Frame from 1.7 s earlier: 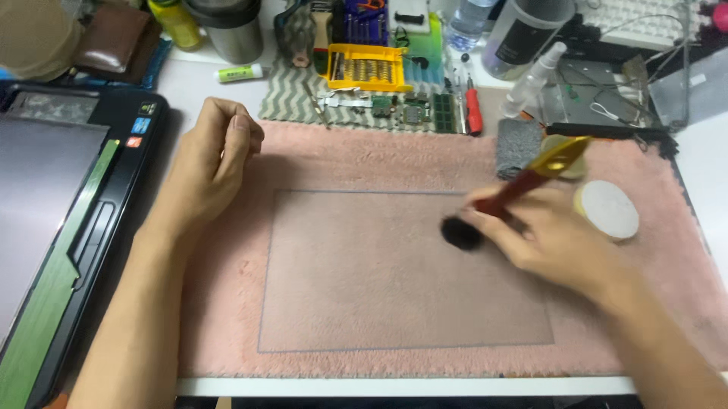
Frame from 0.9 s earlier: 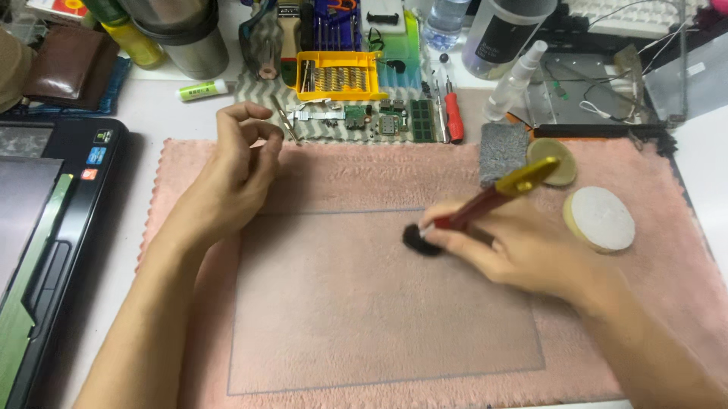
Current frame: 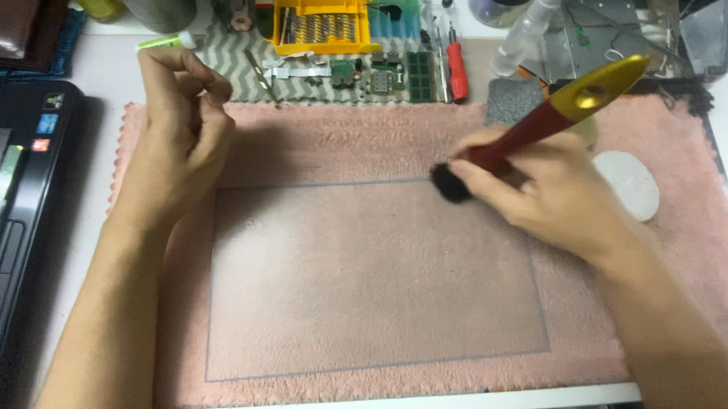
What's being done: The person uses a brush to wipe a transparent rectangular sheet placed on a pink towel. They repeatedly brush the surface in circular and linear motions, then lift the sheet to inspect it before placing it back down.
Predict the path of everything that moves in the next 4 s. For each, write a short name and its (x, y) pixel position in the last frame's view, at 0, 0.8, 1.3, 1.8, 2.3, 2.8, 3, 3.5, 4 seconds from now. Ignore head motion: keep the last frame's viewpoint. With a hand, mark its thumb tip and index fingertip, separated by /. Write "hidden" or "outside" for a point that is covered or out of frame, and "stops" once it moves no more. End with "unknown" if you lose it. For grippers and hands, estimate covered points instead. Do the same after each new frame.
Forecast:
red and gold handled brush: (530, 133) (545, 132) (570, 135) (548, 168) (541, 151) (541, 210) (564, 176) (530, 213) (563, 216)
left hand: (208, 99)/(203, 78) (227, 86)/(247, 84) (228, 87)/(235, 108) (228, 90)/(234, 110) (219, 89)/(226, 122) (229, 90)/(238, 128) (228, 91)/(235, 131) stops
right hand: (460, 175)/(446, 165) (460, 171)/(458, 193) (477, 161)/(470, 164) (454, 221)/(447, 231) (468, 193)/(489, 219) (448, 272)/(437, 265) (491, 236)/(488, 244) (470, 291)/(458, 296) (533, 283)/(519, 298)

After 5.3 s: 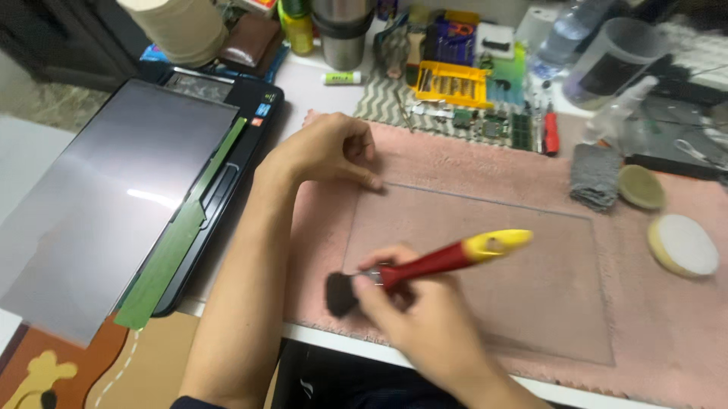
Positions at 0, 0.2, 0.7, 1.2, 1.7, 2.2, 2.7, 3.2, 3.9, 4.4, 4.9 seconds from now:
red and gold handled brush: (427, 266) (419, 274) (720, 336) (413, 238) outside (422, 205) (705, 263) (434, 178) (638, 194) (474, 167) (714, 206)
left hand: (381, 192)/(363, 166) (374, 193)/(354, 161) (375, 191)/(353, 162) (369, 178)/(362, 162) (365, 183)/(362, 160) (366, 184)/(363, 160) (366, 182)/(364, 163) (365, 186)/(364, 161) (371, 172)/(365, 160) stops
right hand: (360, 284)/(360, 277) (374, 290)/(377, 286) (646, 342)/(646, 346) (371, 252)/(369, 252) (659, 311)/(661, 323) (379, 226)/(376, 216) (639, 275)/(636, 269) (385, 201)/(397, 191) (561, 201)/(571, 199) (433, 184)/(436, 190) (645, 213)/(641, 215)

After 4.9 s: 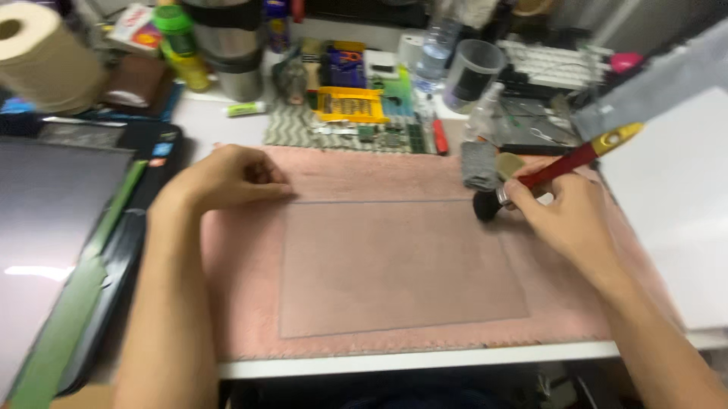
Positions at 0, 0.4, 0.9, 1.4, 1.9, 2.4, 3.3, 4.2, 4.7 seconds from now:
red and gold handled brush: (554, 170) (327, 213) (331, 350) (350, 260) (371, 206) (426, 203) (437, 237) (528, 262) (545, 314)
left hand: (290, 196)/(279, 193) (288, 200)/(283, 187) (290, 207)/(282, 187) (289, 208)/(282, 187) (288, 207)/(280, 190) (290, 204)/(281, 187) (282, 206)/(280, 191) (284, 200)/(283, 189) (285, 210)/(273, 199)
right hand: (513, 186)/(512, 188) (309, 221)/(294, 204) (305, 372)/(287, 364) (334, 280)/(321, 264) (359, 216)/(347, 207) (400, 226)/(389, 216) (431, 252)/(418, 239) (522, 275)/(491, 276) (537, 326)/(520, 331)

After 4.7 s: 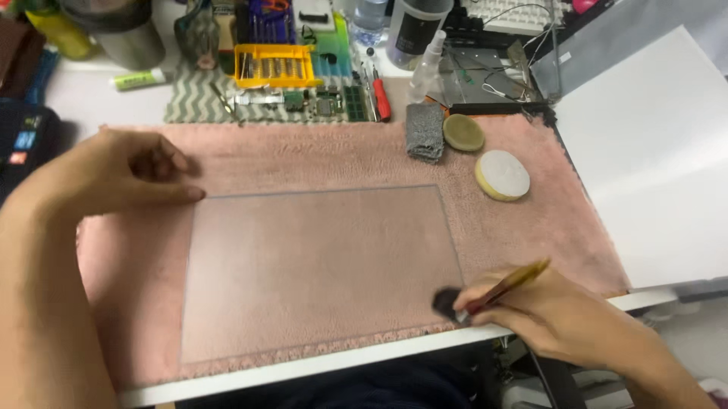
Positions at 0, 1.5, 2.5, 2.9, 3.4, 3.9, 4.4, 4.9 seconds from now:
red and gold handled brush: (489, 297) (553, 197) (552, 200) (546, 199) (567, 212) (561, 206) stops
transparent rectangular sheet: (323, 267) (369, 215) (378, 233) (357, 244) (328, 244) (333, 253) (337, 251) (335, 247)
round white and yellow sponge: (502, 175) (502, 175) (502, 175) (502, 175) (502, 175) (488, 173) (332, 214) (511, 162)
left hand: (198, 200)/(184, 188) (178, 234)/(197, 206) (200, 238)/(223, 204) (202, 238)/(223, 204) (207, 230)/(223, 203) (198, 245)/(187, 211) (204, 251)/(183, 207) (216, 242)/(194, 198)
right hand: (478, 312)/(463, 316) (534, 196)/(527, 195) (528, 194)/(515, 200) (527, 192)/(521, 193) (554, 217)/(545, 200) (460, 186)/(473, 148) (313, 247)/(295, 196) (474, 158)/(489, 121)

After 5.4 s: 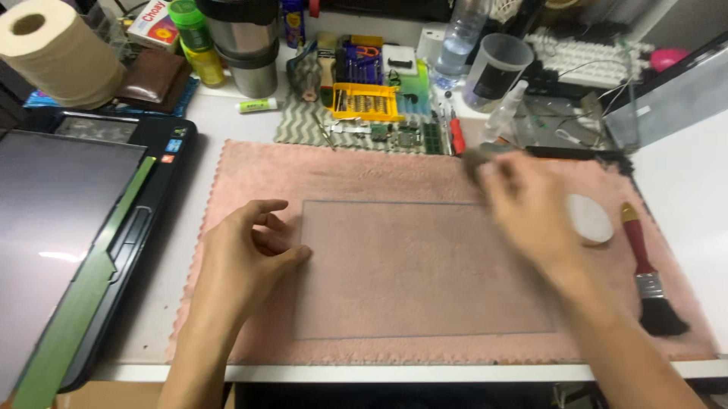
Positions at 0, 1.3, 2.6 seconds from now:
round olive sponge pad: (480, 170) hidden (520, 228)
left hand: (306, 251)/(288, 207) (315, 261)/(292, 174) (310, 268)/(307, 196)
right hand: (485, 169)/(484, 168) (335, 245)/(298, 225) (563, 255)/(508, 232)

